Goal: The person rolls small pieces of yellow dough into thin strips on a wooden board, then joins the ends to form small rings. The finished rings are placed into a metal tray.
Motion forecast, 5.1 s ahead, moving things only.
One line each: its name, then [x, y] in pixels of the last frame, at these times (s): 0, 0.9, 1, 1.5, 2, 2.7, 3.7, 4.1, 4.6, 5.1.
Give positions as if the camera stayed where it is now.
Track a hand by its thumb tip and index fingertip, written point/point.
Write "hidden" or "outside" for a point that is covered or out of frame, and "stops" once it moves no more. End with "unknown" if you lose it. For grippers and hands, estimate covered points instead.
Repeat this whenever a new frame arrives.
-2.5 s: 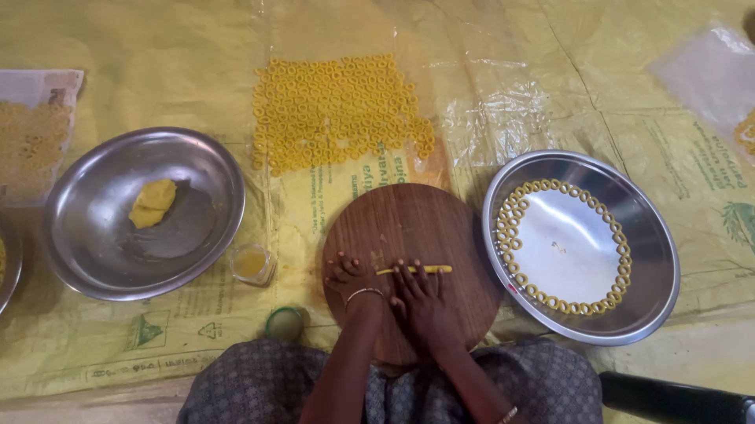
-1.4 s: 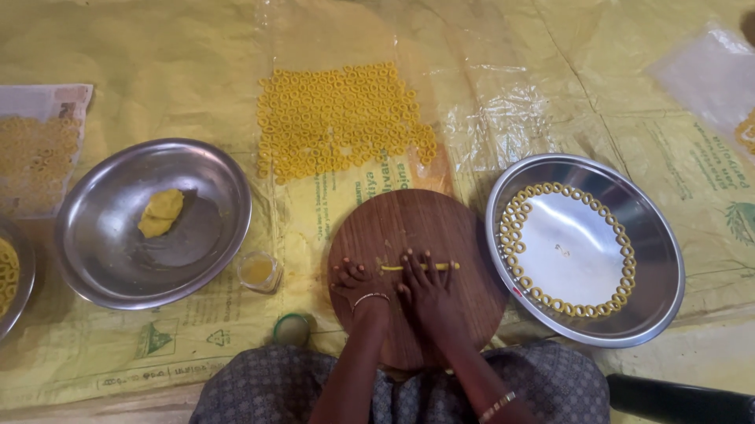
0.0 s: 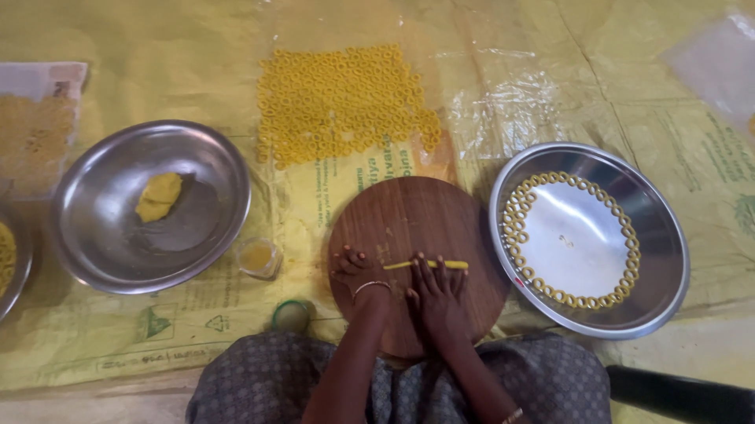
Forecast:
yellow dough strip: [428, 264] [423, 247] [425, 255] [426, 248] [427, 250] [423, 250] [440, 245] [444, 245] stops
left hand: [379, 282]/[362, 255] [375, 297]/[360, 261] [378, 298]/[359, 258] [377, 298]/[358, 253] [368, 305]/[356, 255] [370, 314]/[357, 260] [394, 254]/[391, 251] [403, 247]/[400, 249] [407, 236]/[400, 249] [409, 245]/[401, 248]
right hand: [410, 291]/[417, 260] [411, 256]/[419, 228] [411, 273]/[420, 245] [413, 258]/[423, 230] [414, 263]/[425, 234] [449, 253]/[448, 229] [429, 262]/[426, 248] [413, 265]/[412, 257] [417, 260]/[414, 255] [421, 260]/[418, 255]

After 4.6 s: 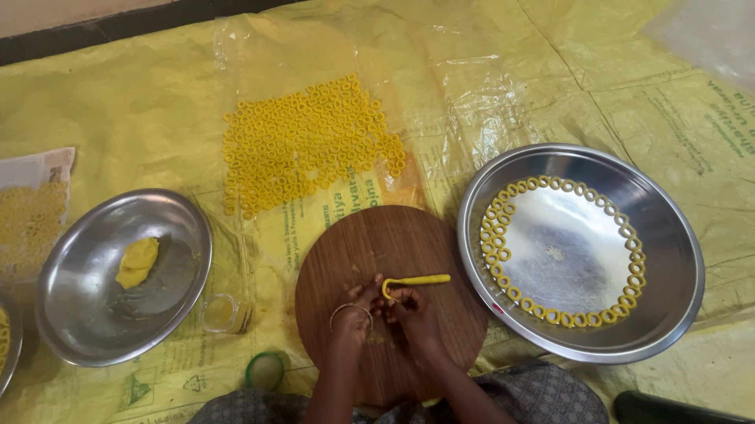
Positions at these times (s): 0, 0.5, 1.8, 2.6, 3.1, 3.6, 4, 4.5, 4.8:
left hand: [382, 275]/[381, 288] [387, 284]/[384, 287] [387, 287]/[389, 287] [392, 287]/[389, 287] [387, 293]/[387, 289] [384, 293]/[386, 290] [384, 294]/[381, 288] [378, 298]/[377, 291] [365, 296]/[366, 290]
right hand: [390, 302]/[388, 297] [394, 301]/[391, 296] [399, 295]/[396, 288] [399, 297]/[392, 284] [400, 296]/[389, 280] [401, 302]/[388, 283] [400, 301]/[386, 283] [396, 302]/[387, 290] [394, 302]/[386, 290]

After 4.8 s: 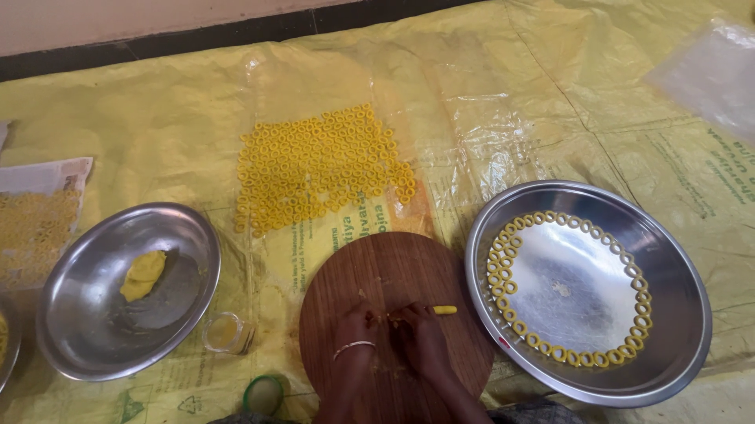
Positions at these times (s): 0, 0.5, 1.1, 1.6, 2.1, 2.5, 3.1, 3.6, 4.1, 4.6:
left hand: [372, 320]/[373, 315] [373, 309]/[371, 307] [384, 310]/[383, 305] [384, 311]/[380, 304] [381, 311]/[381, 305] [377, 306]/[374, 297] [383, 311]/[385, 307] [382, 304]/[378, 300] [384, 310]/[381, 302] [386, 312]/[386, 308]
right hand: [401, 329]/[393, 316] [396, 317]/[392, 309] [394, 314]/[389, 310] [393, 314]/[388, 308] [393, 310]/[388, 307] [400, 304]/[392, 299] [396, 306]/[393, 302] stops

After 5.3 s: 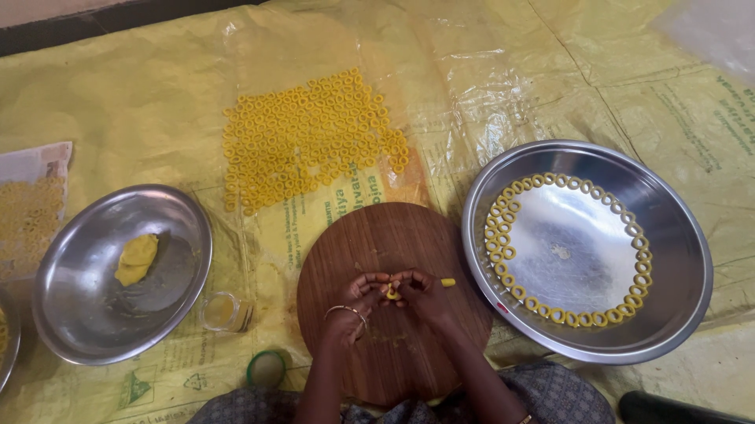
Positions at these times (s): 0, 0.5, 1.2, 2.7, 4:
small yellow dough ring: [392, 293] [387, 281] [388, 278] [440, 249] [545, 267]
left hand: [389, 285]/[388, 278] [379, 280]/[379, 273] [383, 280]/[379, 267] [407, 291]/[397, 265] [397, 327]/[392, 323]
right hand: [397, 282]/[391, 280] [405, 277]/[394, 274] [405, 276]/[394, 274] [445, 257]/[446, 244] [552, 269]/[545, 266]

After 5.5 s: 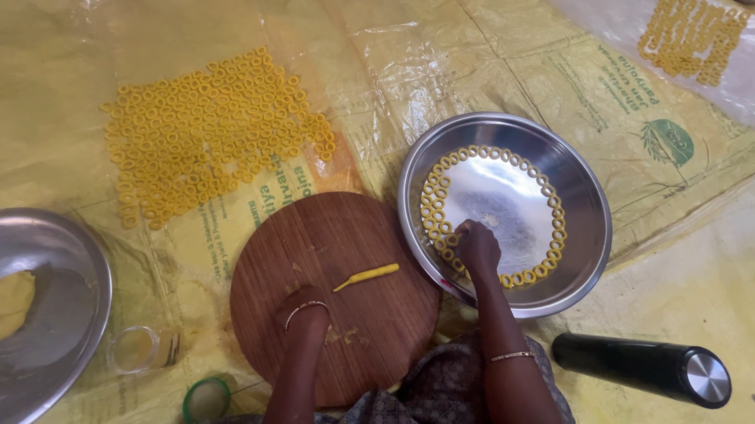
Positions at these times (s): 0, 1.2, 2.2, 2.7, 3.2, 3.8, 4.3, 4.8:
yellow dough strip: [367, 276] [367, 276] [367, 276] [327, 307] [305, 315] [295, 324] [300, 321] [299, 308]
right hand: [463, 233]/[457, 232] [463, 238]/[460, 235] [380, 282]/[371, 269] [350, 302]/[341, 288] [315, 334]/[303, 302] [306, 346]/[305, 306] [310, 343]/[308, 304] [305, 319]/[305, 285]

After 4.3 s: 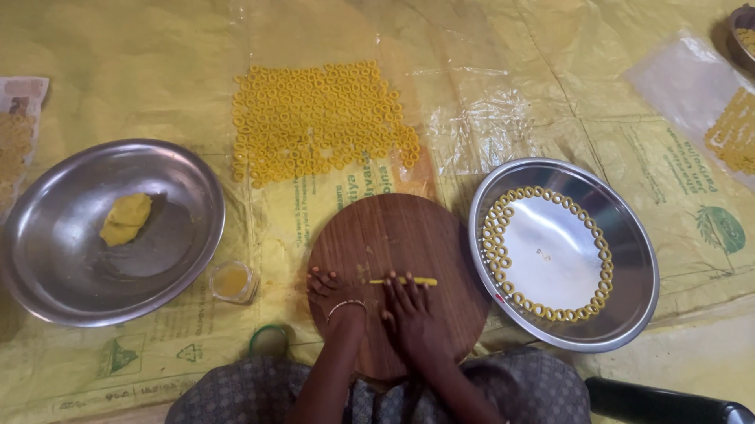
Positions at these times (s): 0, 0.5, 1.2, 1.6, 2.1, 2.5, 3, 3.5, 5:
yellow dough strip: [403, 280] [403, 270] [407, 280] [405, 267] [407, 265] [410, 271] [411, 276] [411, 279] [409, 271]
right hand: [384, 313]/[389, 278] [383, 291]/[389, 262] [389, 311]/[397, 278] [390, 282]/[395, 253] [394, 276]/[399, 247] [398, 294]/[405, 266] [399, 303]/[407, 272] [400, 308]/[408, 276] [403, 293]/[411, 262]

